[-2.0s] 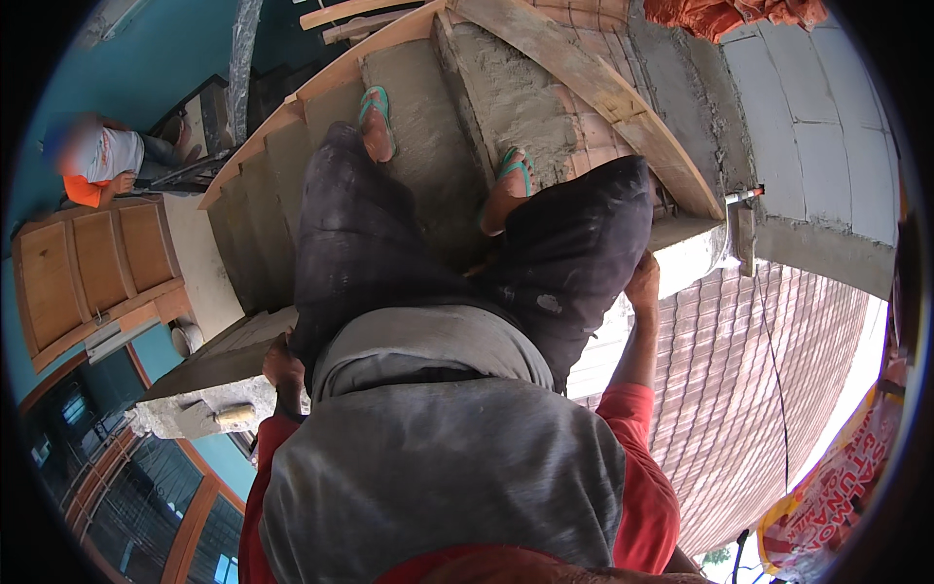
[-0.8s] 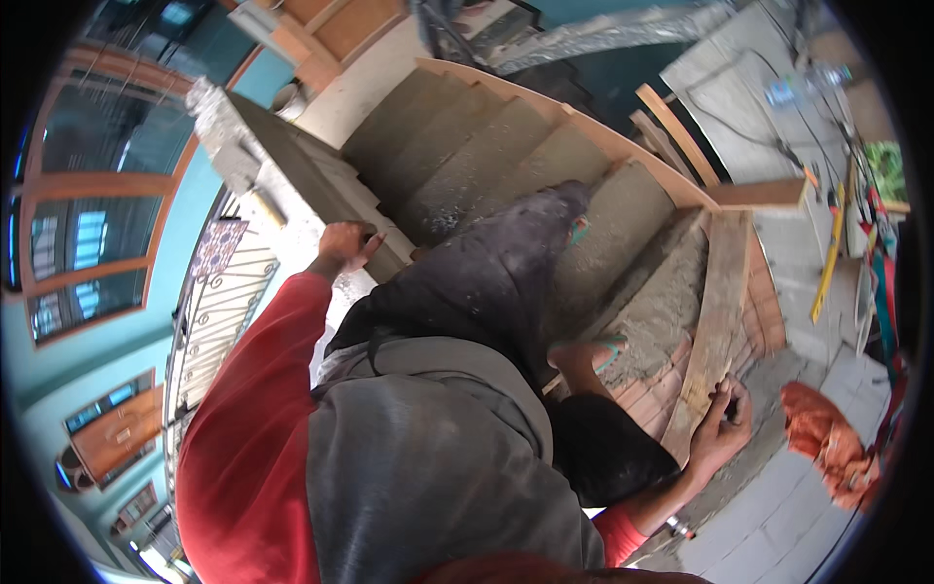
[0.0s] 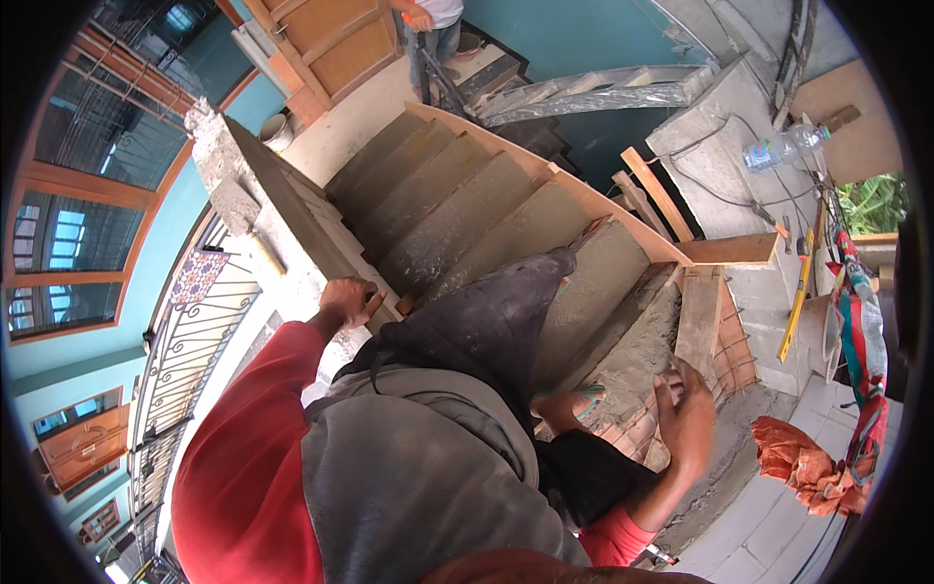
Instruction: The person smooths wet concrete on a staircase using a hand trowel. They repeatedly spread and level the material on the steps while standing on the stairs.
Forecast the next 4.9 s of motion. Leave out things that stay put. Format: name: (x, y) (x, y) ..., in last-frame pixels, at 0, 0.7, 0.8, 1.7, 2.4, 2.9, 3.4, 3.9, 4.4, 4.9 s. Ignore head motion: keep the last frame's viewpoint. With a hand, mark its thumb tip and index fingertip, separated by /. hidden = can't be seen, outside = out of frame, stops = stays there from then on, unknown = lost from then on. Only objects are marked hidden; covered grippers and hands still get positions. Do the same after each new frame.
left hand: (383, 295)/(371, 297) (349, 257)/(334, 262) (365, 256)/(351, 262) (367, 255)/(347, 262) (363, 256)/(343, 259) (365, 256)/(347, 261) (367, 256)/(348, 261) (364, 256)/(344, 261) (372, 261)/(352, 265) (375, 263)/(357, 267)
right hand: (662, 383)/(675, 362) (594, 362)/(609, 344) (599, 366)/(614, 348) (588, 361)/(604, 346) (585, 368)/(602, 348) (584, 367)/(602, 347) (589, 364)/(606, 345) (596, 359)/(615, 334) (609, 365)/(626, 351) (617, 357)/(627, 354)

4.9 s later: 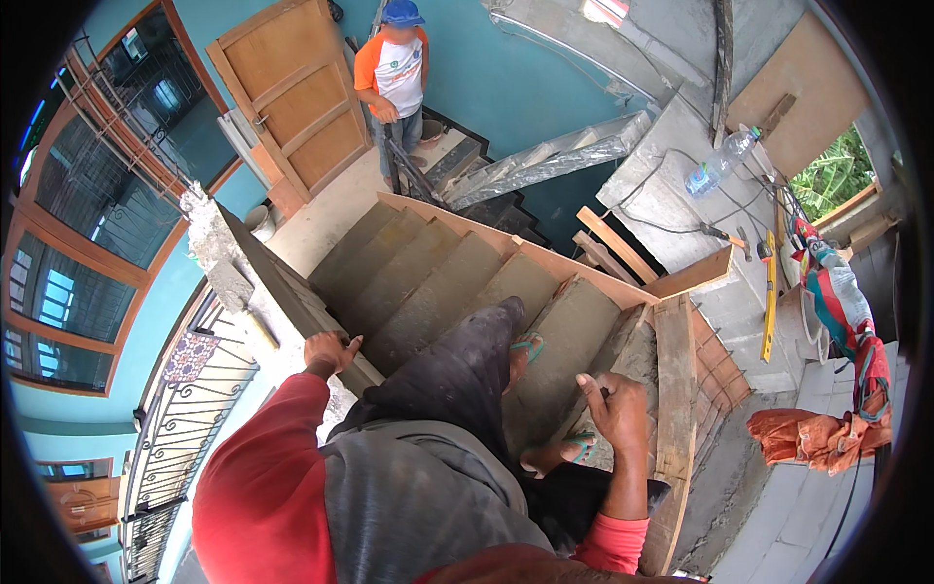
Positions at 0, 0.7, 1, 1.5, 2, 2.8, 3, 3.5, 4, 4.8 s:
left hand: (360, 340)/(344, 346) (358, 337)/(340, 341) (358, 337)/(340, 340) (356, 343)/(341, 343) (404, 381)/(421, 369) (403, 358)/(409, 347) (390, 365)/(407, 347) (428, 386)/(415, 349) (418, 363)/(419, 348) (436, 496)/(453, 486)
right hand: (587, 392)/(597, 389) (580, 391)/(586, 385) (573, 395)/(588, 391) (578, 396)/(592, 378) (579, 397)/(594, 378) (631, 392)/(647, 375) (658, 396)/(674, 385) (703, 394)/(715, 377) (655, 398)/(657, 398) (675, 407)/(677, 403)

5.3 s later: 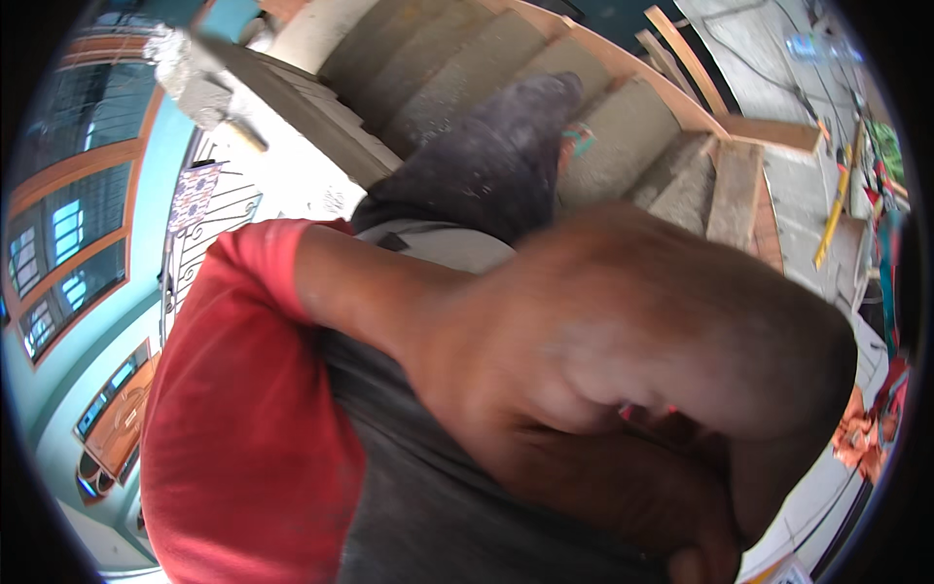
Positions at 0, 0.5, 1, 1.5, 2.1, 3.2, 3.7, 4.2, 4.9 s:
left hand: (688, 526)/(669, 466) (631, 563)/(629, 489) (585, 402)/(615, 348) (534, 307)/(551, 305) (509, 331)/(524, 318) (501, 303)/(532, 290) (516, 299)/(530, 294) (531, 320)/(541, 303) (525, 330)/(537, 301)
right hand: (736, 259)/(734, 253) (731, 250)/(732, 242) (733, 249)/(737, 249) (726, 246)/(731, 244) (721, 230)/(729, 232) (724, 224)/(730, 229) (726, 231)/(732, 233) (719, 235)/(728, 238) (720, 225)/(728, 225)

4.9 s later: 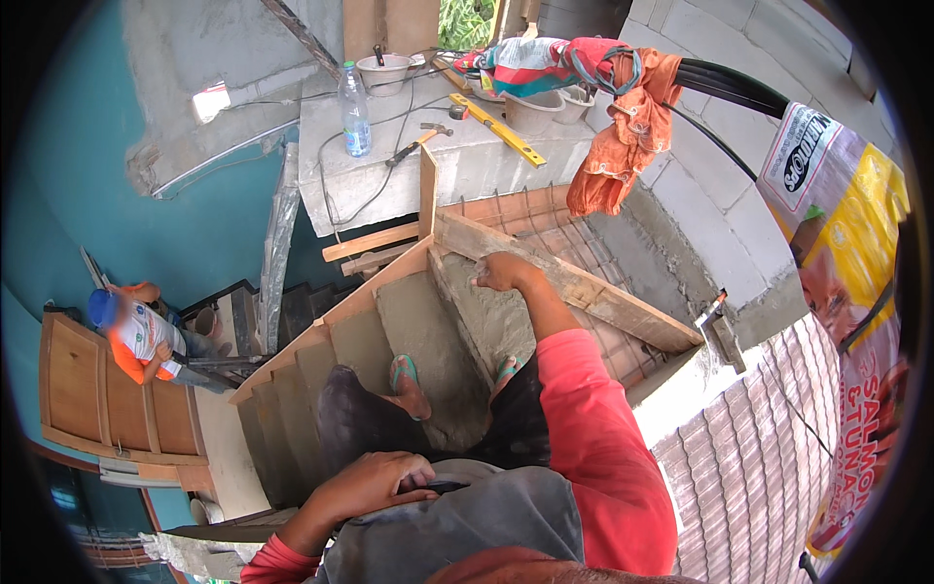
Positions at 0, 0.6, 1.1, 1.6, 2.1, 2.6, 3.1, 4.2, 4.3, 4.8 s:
left hand: (434, 496)/(426, 479) (353, 537)/(356, 522) (354, 545)/(357, 533) (330, 473)/(321, 465) (360, 460)/(326, 429) (330, 492)/(333, 498) (328, 511)/(321, 513) (313, 506)/(315, 519) stops
right hand: (475, 286)/(483, 273) (481, 288)/(489, 274) (470, 285)/(483, 273) (480, 289)/(491, 277) (501, 288)/(505, 276) (501, 276)/(507, 258) (484, 258)/(502, 253) (494, 284)/(505, 278) (494, 284)/(504, 279) (512, 271)/(516, 259)

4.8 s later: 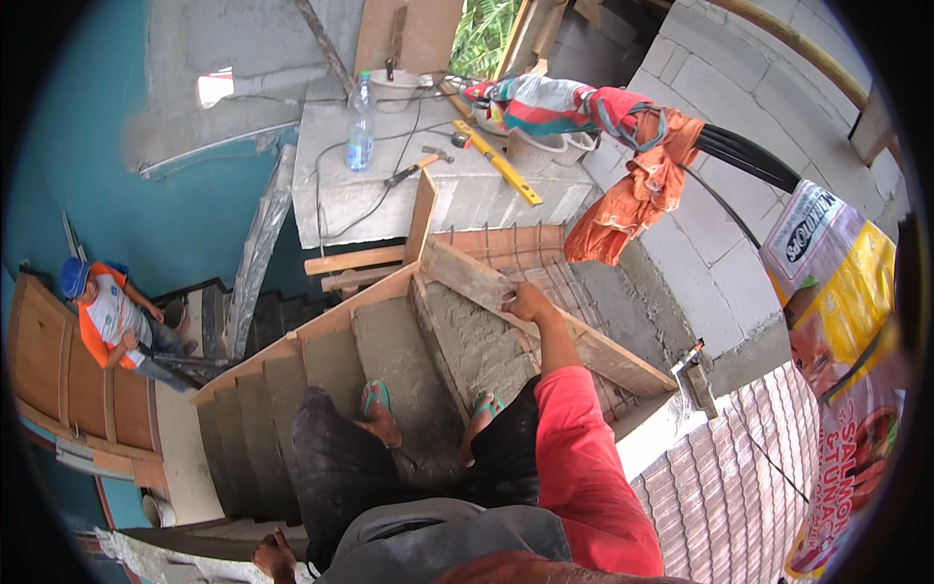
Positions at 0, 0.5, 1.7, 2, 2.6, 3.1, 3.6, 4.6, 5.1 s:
left hand: (274, 528)/(276, 544) (275, 505)/(274, 525) (274, 529)/(275, 543) stops
right hand: (501, 309)/(505, 297) (493, 307)/(499, 307) (501, 313)/(509, 315) (506, 306)/(513, 307) (512, 309)/(514, 307) (509, 316)/(510, 307) (508, 290)/(516, 297) (510, 315)/(511, 310) (508, 314)/(509, 309)

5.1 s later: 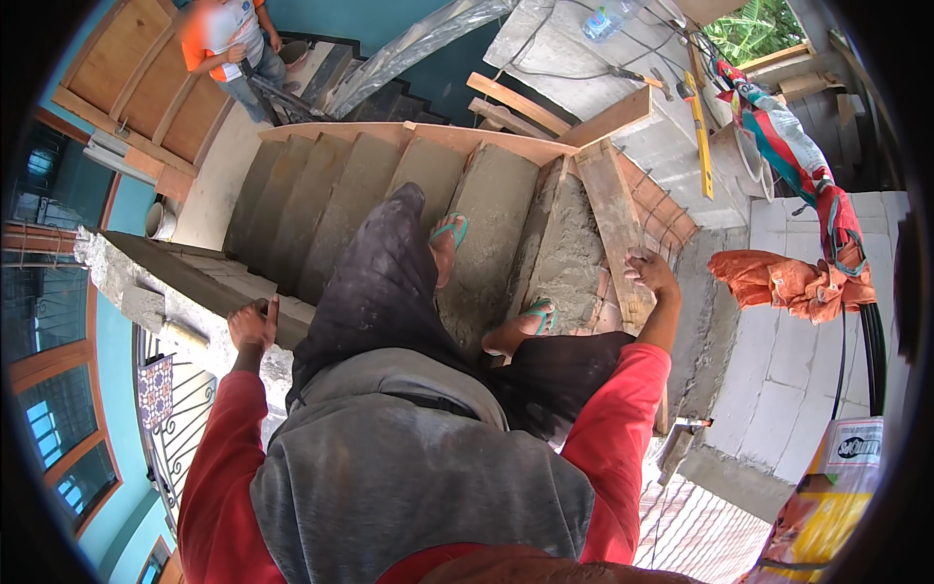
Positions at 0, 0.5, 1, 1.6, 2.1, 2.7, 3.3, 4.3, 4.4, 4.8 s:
right hand: (626, 257)/(626, 253) (621, 254)/(621, 249) (610, 244)/(615, 237) (580, 236)/(591, 214) (511, 242)/(519, 189) (489, 229)/(502, 171) (470, 245)/(482, 179) (467, 232)/(478, 181) (466, 232)/(476, 180) (459, 242)/(472, 187)

